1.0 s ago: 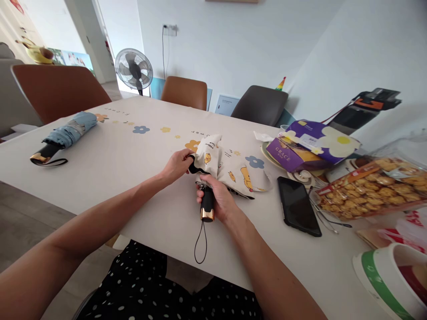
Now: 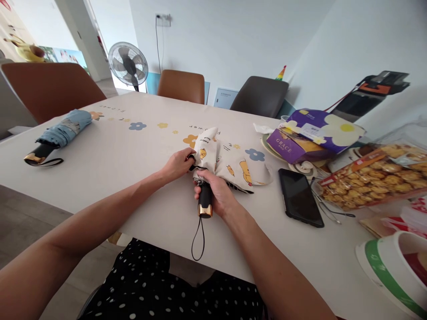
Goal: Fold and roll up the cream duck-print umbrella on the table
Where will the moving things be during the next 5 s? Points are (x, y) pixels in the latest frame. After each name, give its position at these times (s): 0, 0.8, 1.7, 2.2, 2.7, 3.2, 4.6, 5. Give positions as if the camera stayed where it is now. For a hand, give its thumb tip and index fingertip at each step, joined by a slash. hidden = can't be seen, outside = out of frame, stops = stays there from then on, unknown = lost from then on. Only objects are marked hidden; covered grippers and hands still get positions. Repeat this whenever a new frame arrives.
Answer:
left hand: (191, 161)/(198, 158) (182, 149)/(190, 146) (183, 151)/(190, 147) (184, 152)/(190, 149) (187, 155)/(193, 151) (189, 159)/(195, 155) stops

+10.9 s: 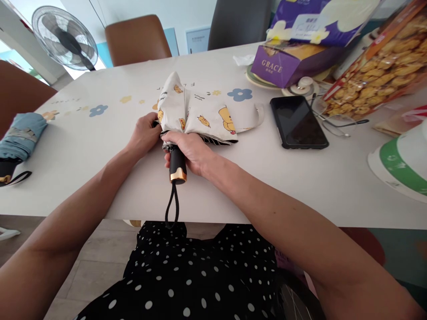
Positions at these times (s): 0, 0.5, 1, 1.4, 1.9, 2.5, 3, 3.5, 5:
cream duck-print umbrella: (178, 118) (180, 117) (185, 105) (190, 108) (191, 106) (189, 110) (176, 115) (165, 94) (176, 98)
left hand: (162, 127)/(166, 125) (161, 124)/(167, 124) (147, 115)/(152, 108) (145, 113)/(149, 104) (146, 114)/(152, 108) (143, 106)/(148, 103) (171, 87)/(172, 97) (147, 58)/(164, 66) (154, 97)/(155, 93)
right hand: (163, 137)/(169, 138) (165, 138)/(171, 139) (172, 123)/(175, 128) (177, 122)/(180, 127) (185, 104)/(187, 119) (181, 117)/(187, 126) (165, 135)/(172, 138) (152, 125)/(162, 128) (155, 123)/(164, 136)

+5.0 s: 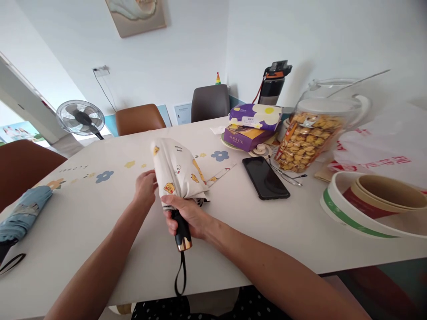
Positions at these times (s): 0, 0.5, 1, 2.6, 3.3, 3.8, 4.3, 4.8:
cream duck-print umbrella: (176, 178) (179, 176) (182, 179) (182, 176) (177, 177) (187, 180) (189, 174) (197, 178)
left hand: (157, 170)/(157, 167) (219, 189)/(219, 181) (172, 151)/(181, 149) (175, 155)/(176, 155) (171, 158)/(182, 161) (181, 164)/(176, 161) (221, 188)/(227, 189) (193, 157)/(199, 152)
right hand: (162, 198)/(168, 206) (171, 195)/(170, 203) (169, 199)/(170, 202) (175, 203)/(179, 204) (168, 195)/(168, 195) (171, 195)/(173, 195) (178, 186)/(177, 194) (175, 194)/(177, 194)

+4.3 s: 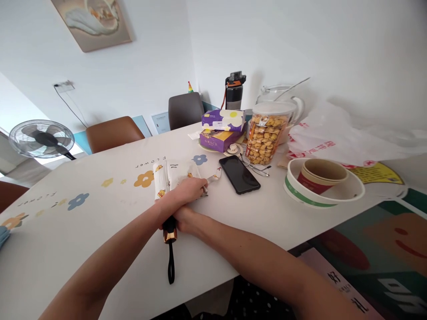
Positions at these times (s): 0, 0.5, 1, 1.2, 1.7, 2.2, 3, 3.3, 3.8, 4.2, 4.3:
cream duck-print umbrella: (169, 182) (177, 185) (164, 184) (163, 183) (167, 184) (169, 182) (156, 187) (163, 188) (165, 191) (170, 192) (171, 193)
left hand: (203, 190)/(208, 190) (169, 165)/(174, 161) (119, 193)/(122, 189) (115, 197)/(116, 192) (134, 198)/(131, 183) (128, 195)/(134, 180) (148, 170)/(160, 170) (156, 171)/(167, 177) (167, 176)/(168, 180) (161, 178)/(158, 169) (168, 176)/(169, 168)
right hand: (159, 196)/(160, 204) (158, 205)/(160, 204) (159, 193)/(162, 200) (161, 187)/(162, 196) (158, 201)/(165, 203) (160, 201)/(167, 202) (147, 212)/(151, 213) (151, 207)/(153, 209) (152, 204)/(156, 205) (155, 204)/(158, 207) (156, 204)/(158, 207)

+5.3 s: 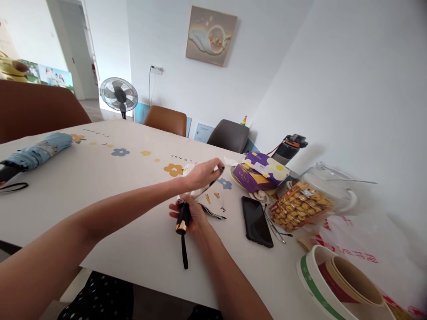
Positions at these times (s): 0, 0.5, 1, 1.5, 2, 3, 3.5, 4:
cream duck-print umbrella: (195, 196) (191, 188) (195, 186) (194, 189) (196, 182) (191, 183) (191, 181) (191, 186)
left hand: (219, 170)/(222, 169) (158, 171)/(163, 168) (148, 177)/(154, 181) (197, 173)/(190, 163) (199, 164)/(205, 172) (217, 202)/(220, 205) (223, 176)/(226, 175) (157, 172)/(164, 171)
right hand: (181, 195)/(180, 197) (187, 188)/(184, 194) (187, 192)/(188, 198) (179, 201)/(180, 206) (183, 194)/(183, 201) (184, 194)/(181, 198) (180, 198)/(181, 199) (184, 191)/(183, 197)

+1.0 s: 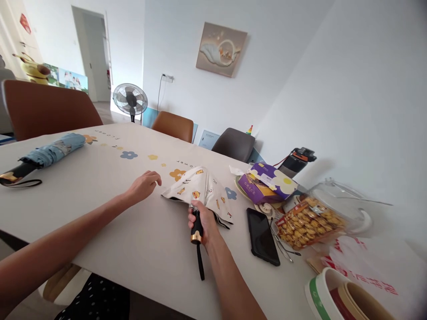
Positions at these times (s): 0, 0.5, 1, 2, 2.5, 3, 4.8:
left hand: (155, 182)/(160, 186) (203, 181)/(196, 170) (206, 173)/(211, 181) (221, 211)/(225, 215) (229, 185)/(232, 185) (164, 178)/(171, 176) (188, 175)/(196, 186)
right hand: (192, 199)/(193, 206) (184, 209)/(185, 214) (189, 202)/(188, 209) (189, 201)/(186, 205) (185, 205)/(186, 206) (189, 199)/(188, 204) (190, 196)/(190, 210)

